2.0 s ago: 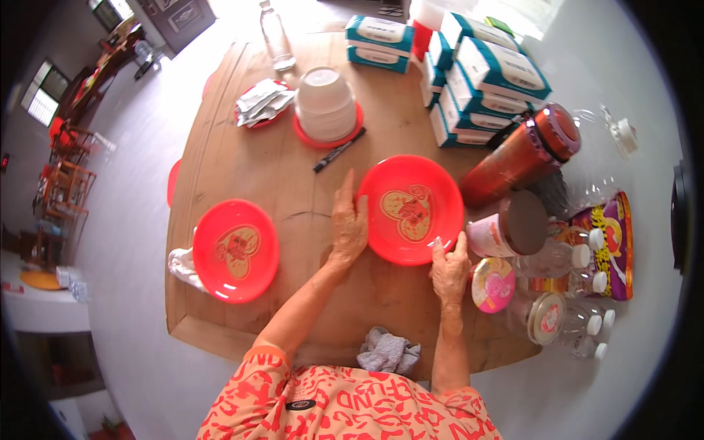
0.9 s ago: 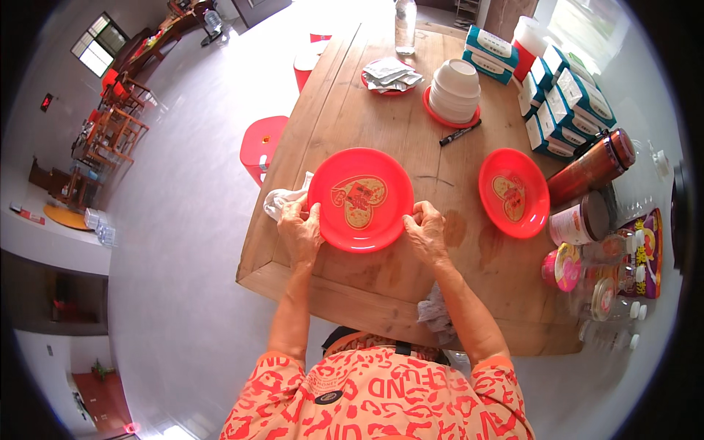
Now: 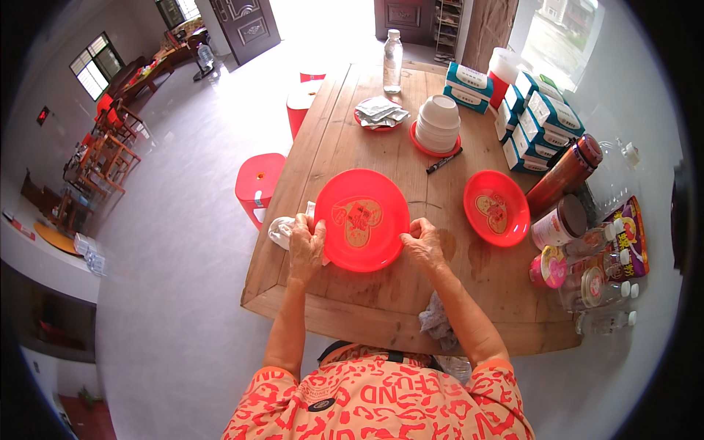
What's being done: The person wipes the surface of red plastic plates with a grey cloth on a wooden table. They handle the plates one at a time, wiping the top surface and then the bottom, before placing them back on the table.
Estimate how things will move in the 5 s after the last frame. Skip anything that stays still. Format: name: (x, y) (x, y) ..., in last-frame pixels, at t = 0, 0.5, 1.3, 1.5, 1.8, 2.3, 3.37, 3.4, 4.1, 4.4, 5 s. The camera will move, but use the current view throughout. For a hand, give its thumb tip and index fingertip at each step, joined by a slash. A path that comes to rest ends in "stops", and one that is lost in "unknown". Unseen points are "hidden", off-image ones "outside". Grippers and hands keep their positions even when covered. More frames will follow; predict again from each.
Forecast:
red plastic plate with gold heart design: (361, 220) (378, 229) (444, 286) (450, 286) (449, 284) (456, 280) (455, 281) stops
grey cloth: (436, 320) (436, 320) (471, 291) (449, 311) (461, 292) (455, 307) (451, 294) (455, 289) (444, 294) (451, 274) (439, 266)
left hand: (324, 220)/(315, 225) (341, 248)/(326, 230) (416, 290)/(416, 265) (419, 291)/(418, 266) (418, 292)/(415, 268) (426, 288)/(420, 265) (424, 289)/(419, 265) (423, 289)/(418, 265) (424, 289)/(422, 268) (420, 286)/(418, 268) (419, 278)/(422, 272)
right hand: (401, 235)/(408, 230) (441, 242)/(447, 237) (466, 296)/(479, 278) (444, 322)/(454, 295) (465, 299)/(468, 275) (450, 322)/(464, 298) (459, 297)/(458, 277) (462, 290)/(462, 271) (449, 300)/(445, 280) (454, 283)/(452, 264) (440, 268)/(439, 251)

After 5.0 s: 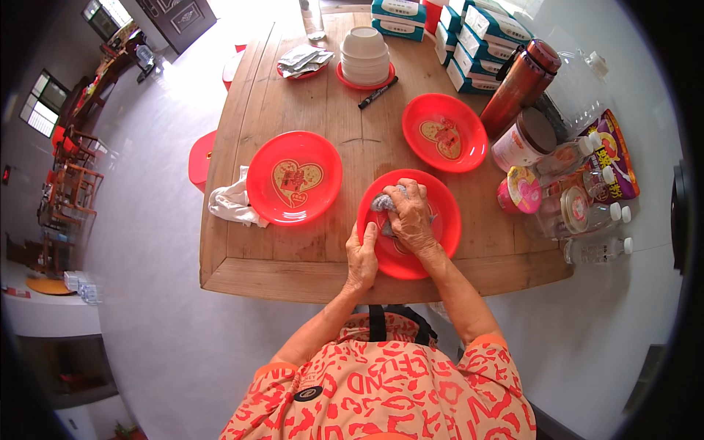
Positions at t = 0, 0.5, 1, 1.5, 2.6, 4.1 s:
red plastic plate with gold heart design: (409, 224) (411, 229) (413, 227) (410, 226) (413, 234) (410, 239)
grey cloth: (386, 205) (375, 219) (371, 210) (386, 196) (391, 199) (401, 200)
left hand: (369, 222)/(374, 215) (363, 221)/(376, 218) (363, 223)/(369, 212) (361, 221)/(368, 215) (353, 221)/(374, 211) (372, 229)/(372, 211)
right hand: (393, 208)/(387, 189) (378, 218)/(375, 204) (375, 217)/(372, 202) (387, 206)/(390, 183) (396, 209)/(395, 190) (409, 196)/(411, 180)

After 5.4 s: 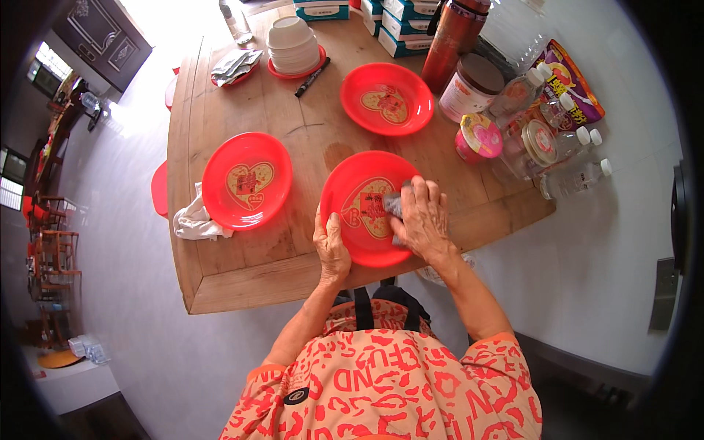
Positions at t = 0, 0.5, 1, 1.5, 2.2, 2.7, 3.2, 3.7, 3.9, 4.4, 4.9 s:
grey cloth: (395, 205) (387, 176) (394, 226) (381, 186) (376, 200) (358, 195) (390, 239) (404, 221) (376, 244) (410, 206) (387, 243)
right hand: (396, 219)/(405, 193) (398, 173)/(398, 161) (406, 242)/(403, 205) (392, 193)/(387, 173) (389, 210)/(380, 189) (361, 215)/(346, 194) (399, 256)/(388, 250) (406, 237)/(403, 222) (379, 263)/(375, 244) (415, 222)/(407, 209) (394, 258)/(385, 243)

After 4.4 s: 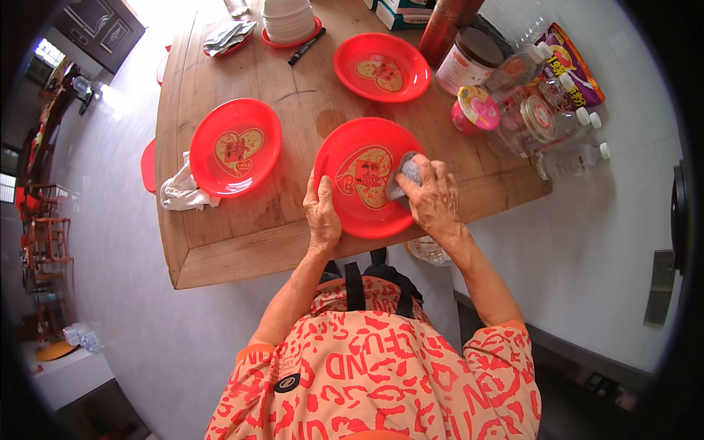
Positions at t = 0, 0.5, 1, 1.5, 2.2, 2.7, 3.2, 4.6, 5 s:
red plastic plate with gold heart design: (371, 177) (372, 178) (370, 179) (373, 181) (369, 177) (363, 170) (358, 167) (353, 173) (354, 172)
grey cloth: (404, 176) (379, 213) (372, 168) (365, 199) (338, 192) (319, 163) (313, 156) (313, 142) (314, 142)
left hand: (323, 176)/(325, 162) (324, 177)/(324, 162) (324, 175)/(327, 161) (325, 174)/(330, 163) (303, 178)/(324, 167) (298, 182)/(315, 167) (297, 186)/(308, 168) (323, 199)/(301, 177) (321, 199)/(302, 175)
right hand: (409, 192)/(400, 178) (386, 229)/(377, 212) (378, 181)/(366, 163) (372, 211)/(356, 205) (345, 207)/(329, 191) (323, 175)/(313, 157) (322, 167)/(310, 150) (315, 153)/(313, 133) (315, 156)/(311, 137)

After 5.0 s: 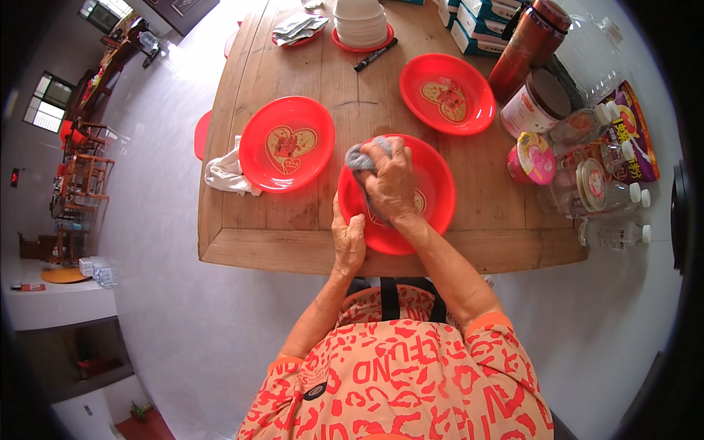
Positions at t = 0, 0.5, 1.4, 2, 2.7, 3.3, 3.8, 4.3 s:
grey cloth: (364, 156) (391, 143) (430, 162) (391, 150) (399, 161) (389, 166) (401, 210) (400, 169)
right hand: (362, 171)/(362, 151) (396, 154)/(392, 136) (436, 175)/(433, 157) (396, 157)/(390, 144) (404, 175)/(402, 159) (393, 177)/(388, 158) (413, 224)/(410, 207) (408, 178)/(407, 168)

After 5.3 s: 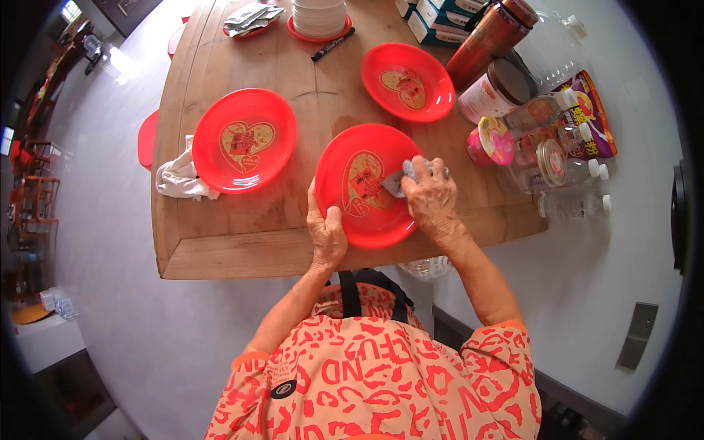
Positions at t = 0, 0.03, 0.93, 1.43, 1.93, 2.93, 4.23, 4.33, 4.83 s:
red plastic plate with gold heart design: (371, 186) (372, 186) (377, 189) (374, 187) (371, 190) (396, 197) (343, 202) stops
grey cloth: (401, 178) (401, 184) (376, 228) (377, 158) (348, 216) (437, 221) (344, 170) (362, 151) (352, 193)
left hand: (334, 208)/(323, 173) (334, 209)/(323, 173) (338, 210)/(328, 175) (335, 204)/(325, 173) (329, 192)/(324, 174) (383, 248)/(394, 228) (345, 241)/(341, 229) (339, 240)/(335, 226) (308, 195)/(315, 182)
right hand: (410, 187)/(411, 186) (410, 194)/(411, 193) (387, 236)/(381, 226) (384, 166)/(379, 151) (353, 234)/(350, 220) (442, 240)/(443, 225) (346, 184)/(349, 168) (354, 158)/(361, 141) (358, 211)/(353, 192)

